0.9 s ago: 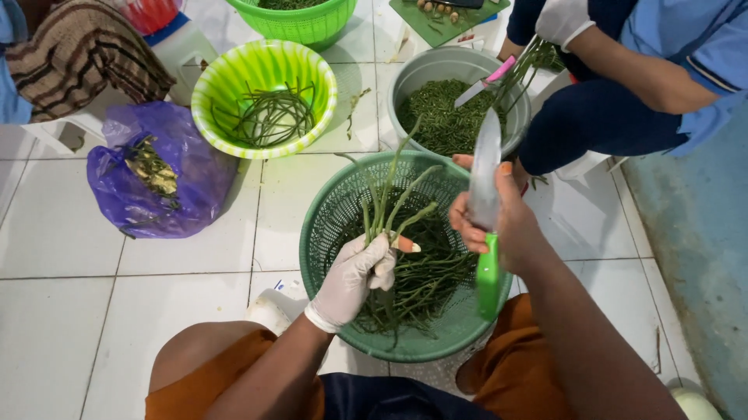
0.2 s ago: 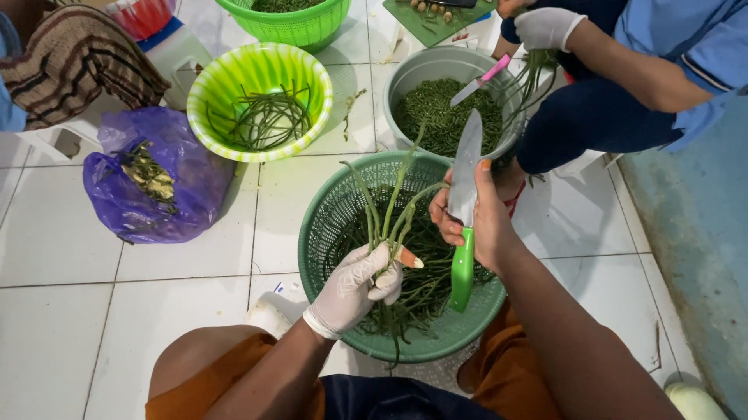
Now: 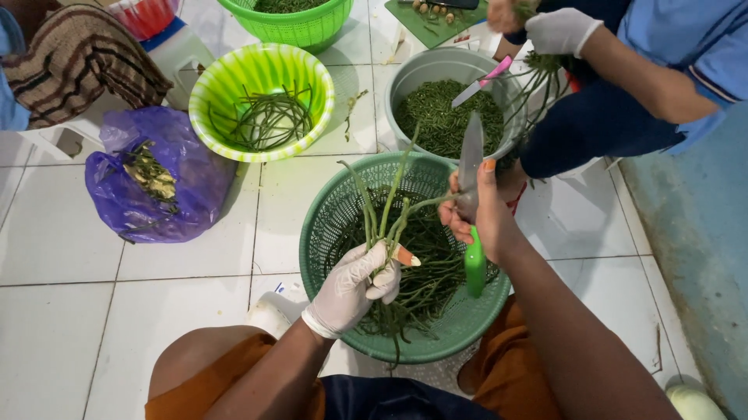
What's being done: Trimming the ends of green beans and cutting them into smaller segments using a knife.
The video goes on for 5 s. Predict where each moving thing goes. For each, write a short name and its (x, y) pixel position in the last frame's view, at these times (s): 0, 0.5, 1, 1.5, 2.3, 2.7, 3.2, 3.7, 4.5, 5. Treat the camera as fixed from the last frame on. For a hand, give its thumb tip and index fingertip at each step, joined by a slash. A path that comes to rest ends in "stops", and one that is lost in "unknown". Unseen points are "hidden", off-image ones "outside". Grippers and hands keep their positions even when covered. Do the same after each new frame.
green-handled knife: (471, 207) (488, 202) (454, 197) (487, 211) (484, 201) (444, 203) (446, 209) (490, 219) (437, 236) (442, 230)
bunch of long green beans: (383, 238) (389, 250) (407, 262) (386, 240) (393, 238) (403, 243) (401, 246) (398, 244) (412, 246) (418, 230)
left hand: (383, 247)/(389, 275) (392, 260)/(412, 279) (411, 271)/(417, 292) (392, 244)/(411, 254) (394, 248)/(402, 258) (401, 262)/(405, 255) (399, 263)/(405, 256) (399, 250)/(414, 259) (418, 264)/(423, 276) (385, 236)/(415, 256)
right hand: (490, 160)/(451, 189) (497, 164)/(457, 170) (459, 195)/(445, 219) (498, 168)/(454, 190) (497, 180)/(451, 166) (455, 206)/(438, 200) (452, 208)/(444, 199) (489, 172)/(463, 217) (404, 242)/(397, 243) (410, 235)/(403, 233)

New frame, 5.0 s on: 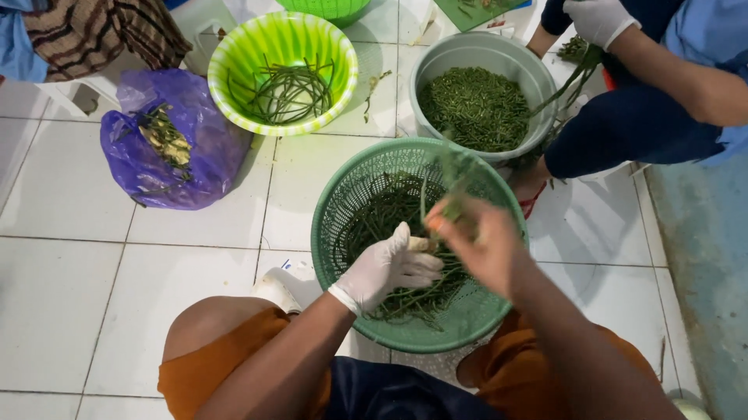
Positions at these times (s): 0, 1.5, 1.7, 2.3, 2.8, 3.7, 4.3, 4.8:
green-handled knife: (470, 224) (483, 245) (468, 230) (466, 212) (472, 205) (503, 215) (497, 216) (509, 213)
bunch of long green beans: (442, 222) (402, 217) (414, 223) (418, 236) (422, 232) (400, 220) (405, 225) (412, 232)
left hand: (407, 224)/(433, 247) (403, 222)/(426, 223) (419, 231)/(429, 234) (422, 235)/(436, 240) (429, 238)/(433, 235) (405, 222)/(416, 231) (407, 228)/(420, 229) (411, 236)/(423, 252)
right hand: (436, 226)/(428, 223) (482, 232)/(443, 220) (476, 222)/(447, 208) (469, 205)/(452, 214) (465, 192)/(464, 205) (510, 173)/(473, 184) (502, 170)/(469, 208) (495, 181)/(472, 191)

